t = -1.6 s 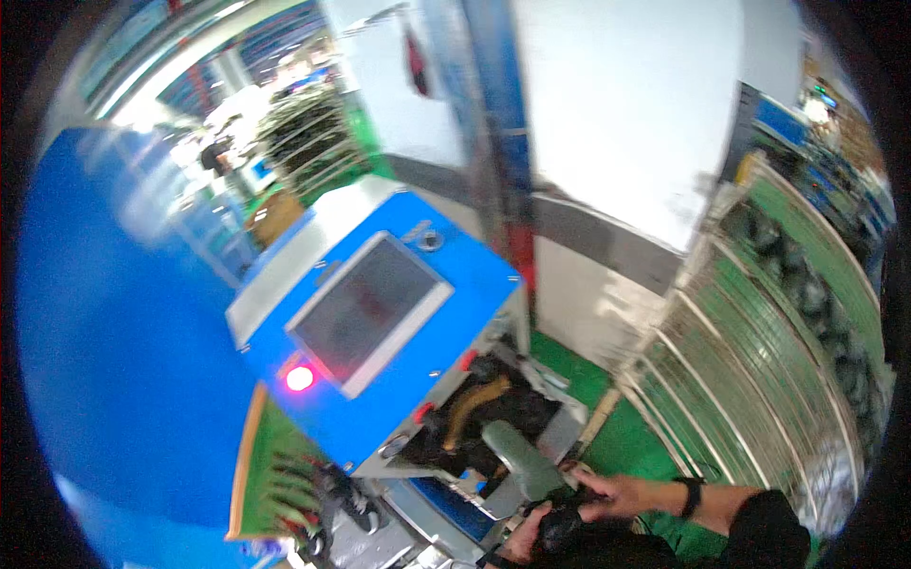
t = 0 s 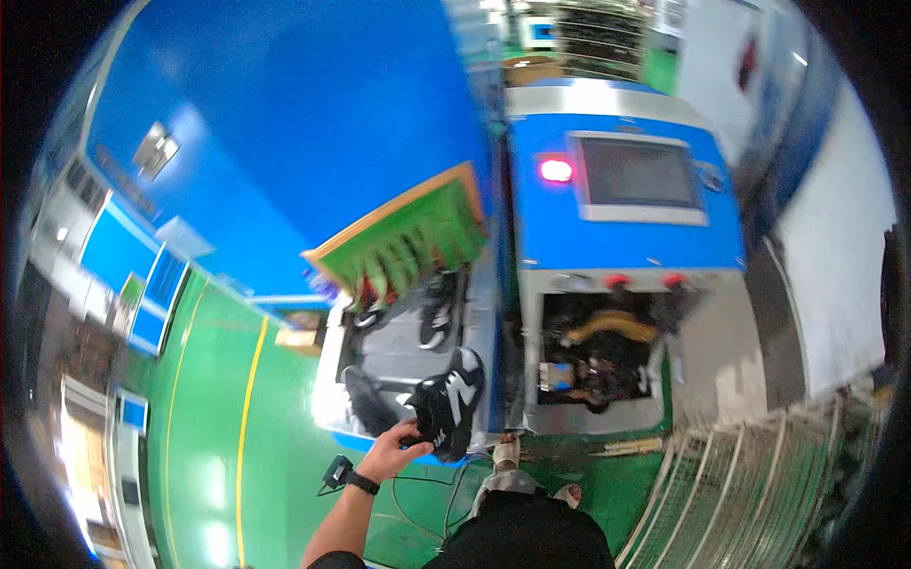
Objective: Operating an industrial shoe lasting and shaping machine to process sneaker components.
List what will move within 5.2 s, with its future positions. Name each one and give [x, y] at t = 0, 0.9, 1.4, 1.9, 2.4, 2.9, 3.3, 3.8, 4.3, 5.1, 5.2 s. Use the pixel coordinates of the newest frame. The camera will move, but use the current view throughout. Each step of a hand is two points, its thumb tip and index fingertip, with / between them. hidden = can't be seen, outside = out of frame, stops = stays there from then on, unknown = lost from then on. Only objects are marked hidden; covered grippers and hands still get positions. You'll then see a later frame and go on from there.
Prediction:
black sneaker with white logo: [448, 404] outside hidden hidden hidden hidden hidden hidden hidden hidden hidden
black sneaker with white logo: [369, 401] outside hidden hidden hidden hidden hidden hidden hidden hidden hidden
black sneaker with white logo: [437, 310] [437, 310] [437, 310] [447, 294] [460, 364] [562, 419] [641, 423] [615, 360] [618, 351] hidden hidden
dark green shoe last: hidden hidden hidden hidden hidden hidden hidden hidden hidden [616, 370] [650, 381]
left hand: [433, 447]/[428, 431] outside [410, 476]/[400, 464] [459, 319]/[442, 316] [462, 390]/[446, 368] [543, 459]/[526, 458] [586, 472]/[562, 475] [540, 444]/[533, 446] [540, 422]/[542, 426] [549, 436]/[558, 447] [549, 424]/[558, 435]
right hand: outside/[764, 564] [570, 390]/[570, 378] [519, 285]/[520, 248] [543, 303]/[535, 289] [497, 384]/[531, 328] [568, 460]/[559, 392] [639, 424]/[648, 390] [601, 374]/[615, 327] [598, 375]/[627, 333] [599, 414]/[608, 393] [639, 428]/[656, 396]

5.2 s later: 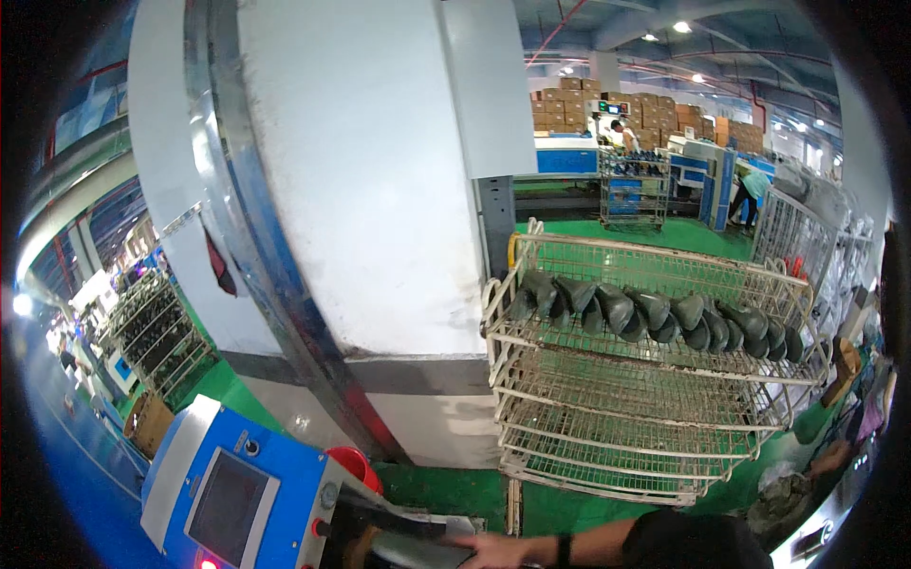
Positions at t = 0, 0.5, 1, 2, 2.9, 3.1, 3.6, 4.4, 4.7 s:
black sneaker with white logo: outside outside outside outside [458, 557] [420, 556] [412, 560] outside outside
dark green shoe last: [417, 551] [531, 281] hidden hidden hidden hidden hidden [523, 269] [523, 269]
dark green shoe last: hidden hidden hidden hidden hidden hidden hidden outside [412, 557]
left hand: outside [360, 555]/[369, 548] unknown
right hand: [458, 568]/[436, 542] [520, 297]/[527, 270] [379, 507]/[355, 494] outside [442, 555]/[426, 540] [415, 568]/[375, 536] outside/[369, 547] outside/[456, 565] [447, 566]/[434, 548]

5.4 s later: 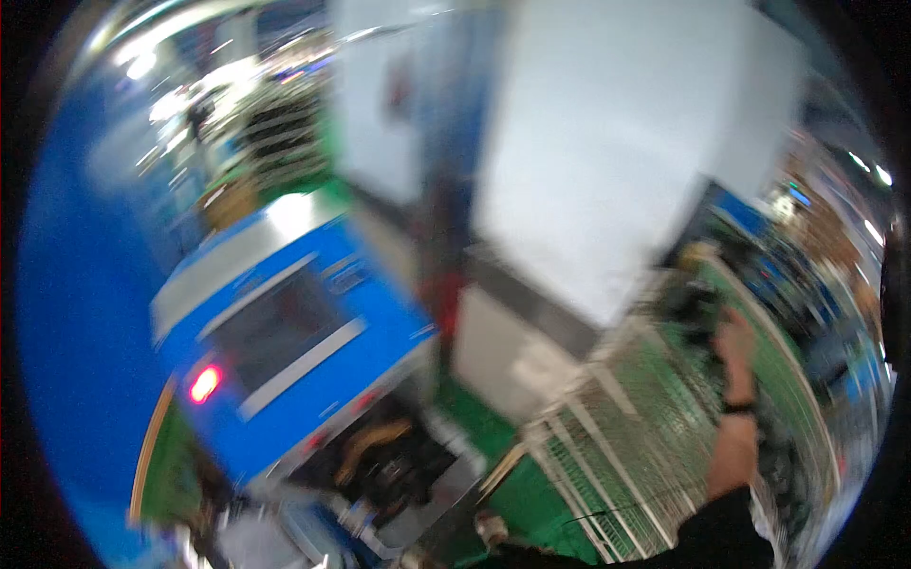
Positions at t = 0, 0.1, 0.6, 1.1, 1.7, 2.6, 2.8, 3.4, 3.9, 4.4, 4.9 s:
black sneaker with white logo: [255, 480] [255, 480] [255, 480] [255, 480] [261, 496] [368, 538] [417, 537] [448, 463] [430, 460] [415, 480] [370, 530]
dark green shoe last: [700, 310] hidden hidden hidden hidden hidden hidden hidden hidden [725, 314] [725, 314]
right hand: [732, 330]/[734, 313] [725, 339]/[730, 324] [460, 457]/[458, 441] [367, 520]/[359, 515] [264, 462]/[252, 427] [369, 568]/[321, 519] [430, 564]/[386, 527] [429, 479]/[409, 431] [400, 476]/[386, 427] [409, 521]/[400, 485] [432, 527]/[437, 501]

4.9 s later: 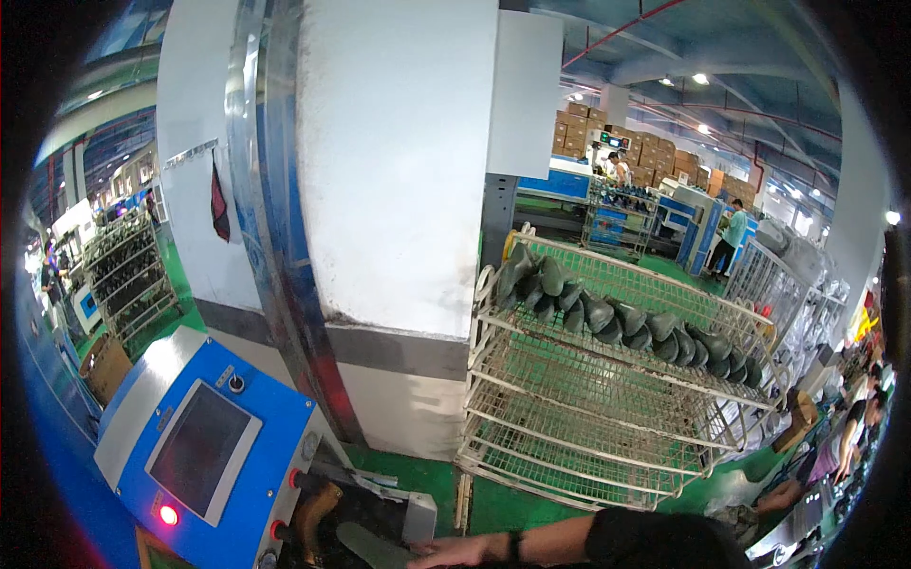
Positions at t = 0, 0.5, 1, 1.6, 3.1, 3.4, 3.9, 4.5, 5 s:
black sneaker with white logo: outside outside outside outside [399, 522] [378, 528] [364, 522] hidden hidden
dark green shoe last: [374, 546] [569, 309] hidden hidden hidden hidden hidden [580, 294] [580, 294]
dark green shoe last: hidden hidden hidden hidden hidden hidden hidden [372, 546] [605, 309]
right hand: outside/[412, 553] [571, 347]/[584, 314] unknown

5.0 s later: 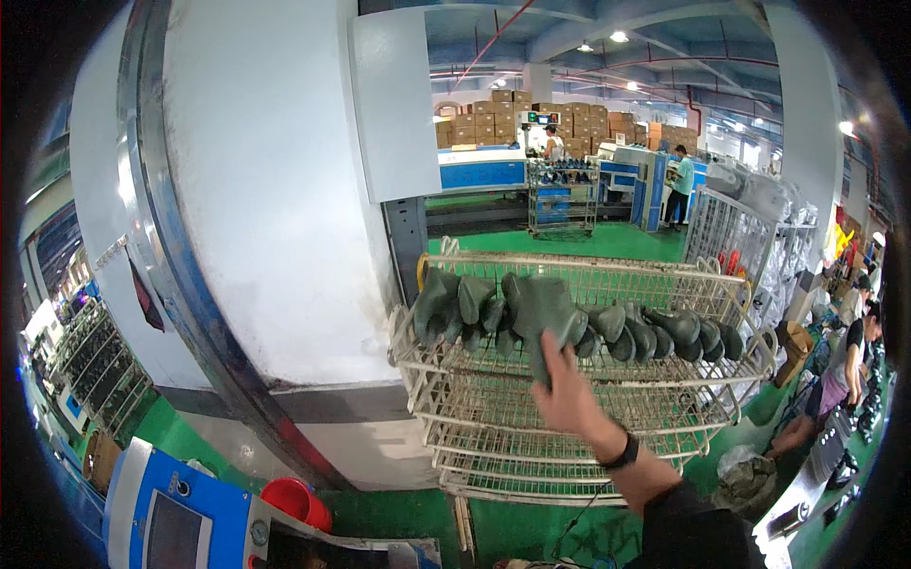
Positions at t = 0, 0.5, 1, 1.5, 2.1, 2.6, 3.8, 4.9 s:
dark green shoe last: [547, 321] hidden hidden hidden hidden hidden hidden [550, 298]
right hand: [539, 385]/[551, 338] [523, 352]/[520, 338] outside outside outside outside outside outside

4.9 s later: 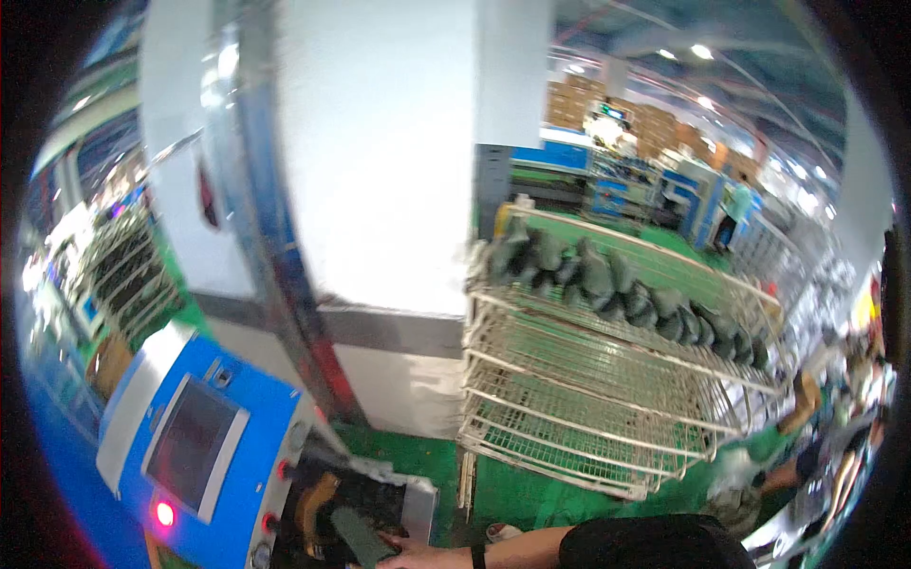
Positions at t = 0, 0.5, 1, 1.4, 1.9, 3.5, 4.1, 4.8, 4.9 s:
black sneaker with white logo: outside outside outside outside outside [465, 518] [387, 511] [365, 507] [369, 507]
dark green shoe last: [363, 538] [661, 275] hidden hidden hidden hidden hidden hidden hidden
left hand: outside [472, 542]/[449, 540] outside outside outside outside [401, 568]/outside outside outside
right hand: [379, 564]/[376, 537] [651, 302]/[668, 275] [577, 332]/[584, 314] [252, 565]/[226, 534] [252, 556]/[225, 525] [446, 519]/[418, 505] [378, 531]/[333, 505] [367, 533]/[337, 505] [375, 536]/[346, 505]

